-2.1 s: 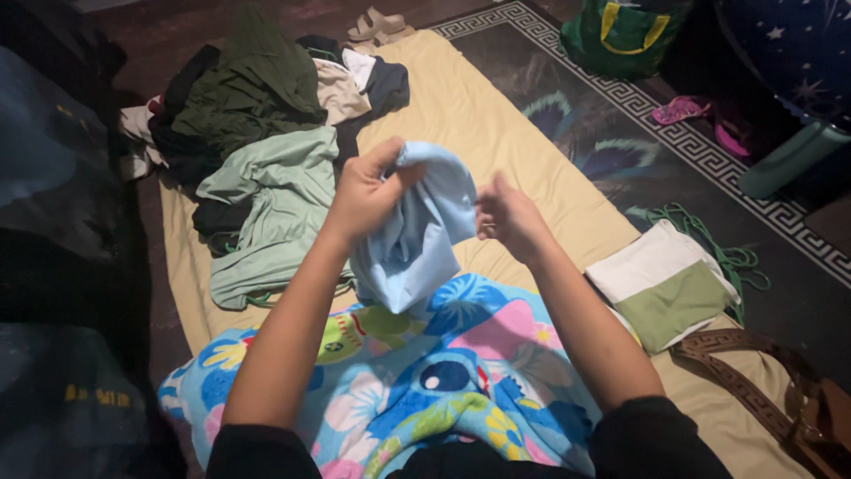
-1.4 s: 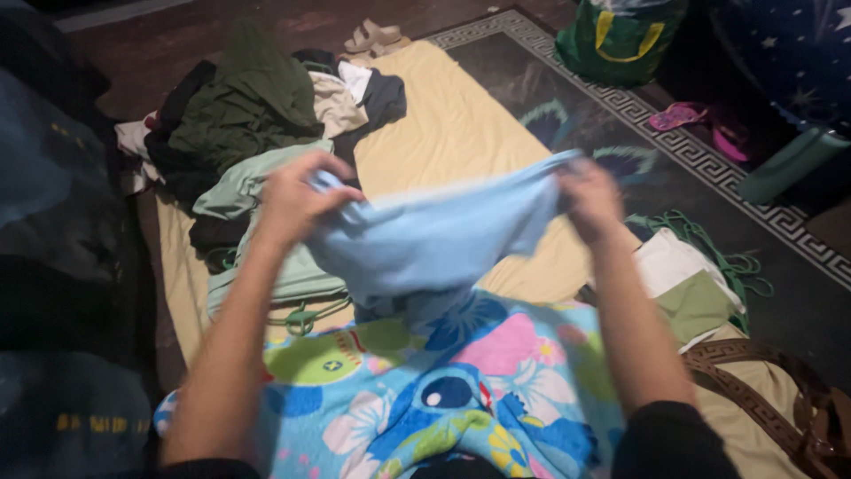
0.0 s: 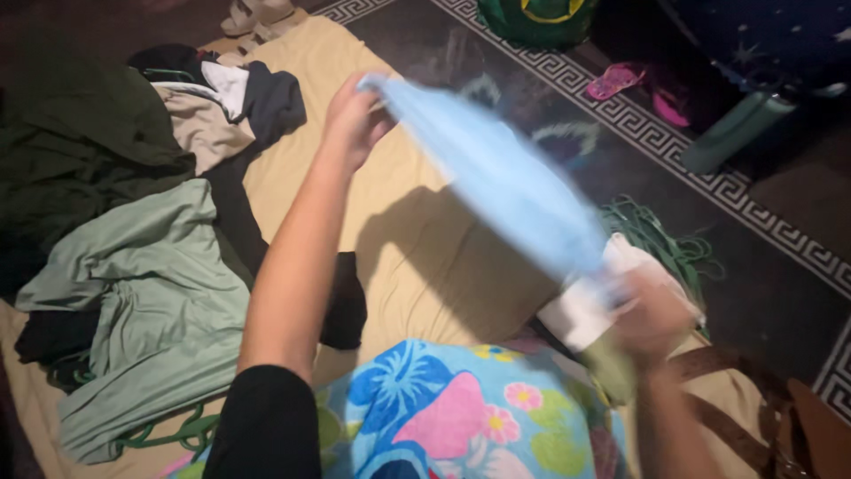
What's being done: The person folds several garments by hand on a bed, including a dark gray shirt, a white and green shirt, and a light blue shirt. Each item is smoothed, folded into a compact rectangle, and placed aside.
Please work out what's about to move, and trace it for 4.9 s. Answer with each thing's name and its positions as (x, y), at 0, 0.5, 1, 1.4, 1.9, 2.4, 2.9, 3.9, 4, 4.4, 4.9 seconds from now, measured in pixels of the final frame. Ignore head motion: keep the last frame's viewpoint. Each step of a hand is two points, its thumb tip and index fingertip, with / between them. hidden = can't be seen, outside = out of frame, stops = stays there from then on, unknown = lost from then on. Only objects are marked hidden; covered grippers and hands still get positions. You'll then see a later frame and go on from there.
light blue shirt: (499, 186) (402, 250) (393, 250) (381, 260) (389, 238) (380, 246) (382, 243) (399, 262) (395, 264) (384, 258) (405, 264)
left hand: (379, 91)/(381, 75) (277, 211)/(278, 199) (301, 314)/(315, 296) (310, 375)/(323, 349) (306, 276)/(307, 270) (300, 287)/(287, 291) (307, 294)/(278, 289) (288, 273)/(297, 258) (291, 290)/(304, 273) (327, 285)/(311, 261) (294, 256)/(283, 261)
right hand: (615, 285)/(616, 276) (352, 361)/(338, 344) (364, 361)/(341, 342) (486, 311)/(477, 280) (504, 234)/(503, 231) (485, 231)/(490, 228) (486, 234)/(492, 224) (481, 204)/(481, 201) (485, 217)/(484, 215) (418, 222)/(420, 212) (332, 246)/(339, 249)

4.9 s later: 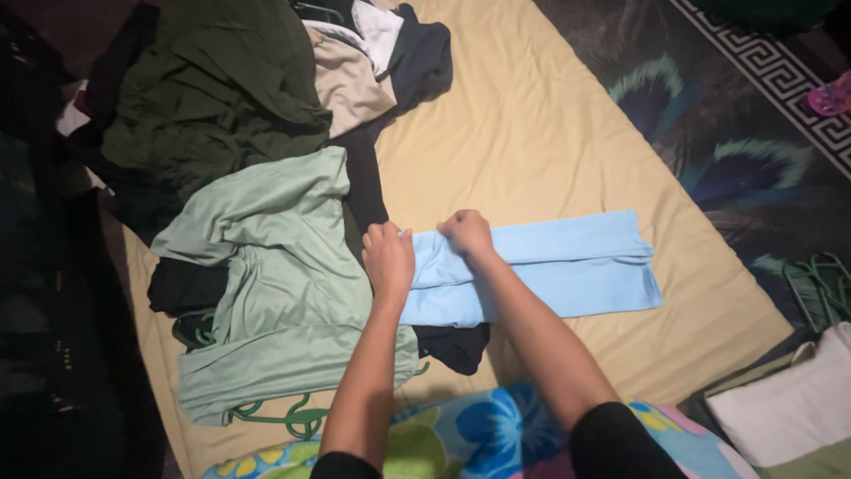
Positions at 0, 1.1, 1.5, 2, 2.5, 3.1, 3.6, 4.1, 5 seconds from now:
light blue shirt: (525, 270) (515, 264) (527, 274) (454, 272) (447, 268) (563, 216) (585, 282) stops
left hand: (405, 233)/(392, 235) (474, 292)/(469, 250) (481, 288)/(474, 251) (410, 242)/(412, 238) (396, 262)/(374, 243) (471, 198)/(524, 191) (530, 295)/(531, 269) (519, 295)/(519, 289) (530, 214)/(519, 222)
right hand: (443, 224)/(449, 228) (610, 245)/(637, 247) (623, 247)/(628, 238) (456, 265)/(460, 240) (476, 258)/(473, 243) (554, 282)/(534, 266) (604, 302)/(609, 284) (616, 313)/(611, 312) (623, 251)/(626, 264)

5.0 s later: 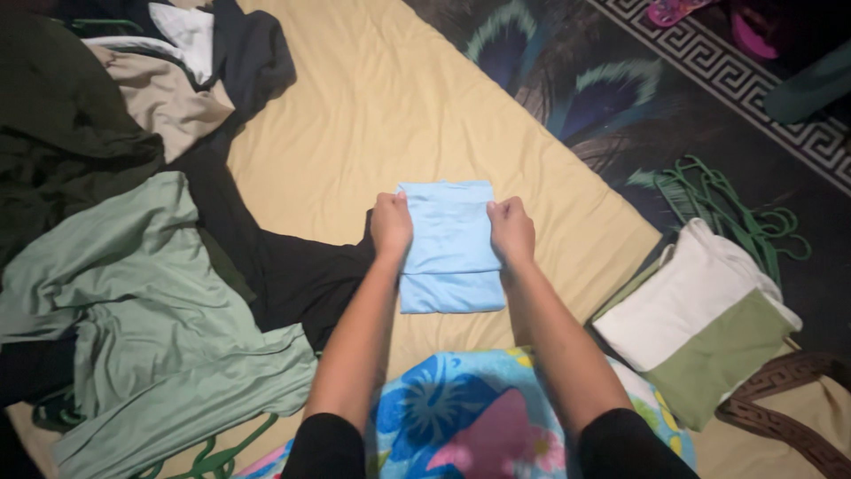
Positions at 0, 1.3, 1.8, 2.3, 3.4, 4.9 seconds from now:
light blue shirt: (449, 246) (703, 284) (664, 290) (673, 269) (673, 247) (673, 247)
sage green shirt: (140, 333) (140, 333) (140, 333) (140, 333) (144, 313) (358, 414)
green plastic hanger: (213, 455) hidden hidden hidden (223, 388) outside
left hand: (398, 190)/(392, 200) (670, 281)/(648, 244) (633, 318)/(618, 268) (574, 307)/(562, 307) (155, 455)/(122, 443) (526, 449)/(497, 394)
right hand: (490, 202)/(497, 213) (762, 330)/(786, 307) (692, 365)/(767, 356) (630, 334)/(674, 295) (271, 372)/(268, 360) (584, 430)/(558, 432)

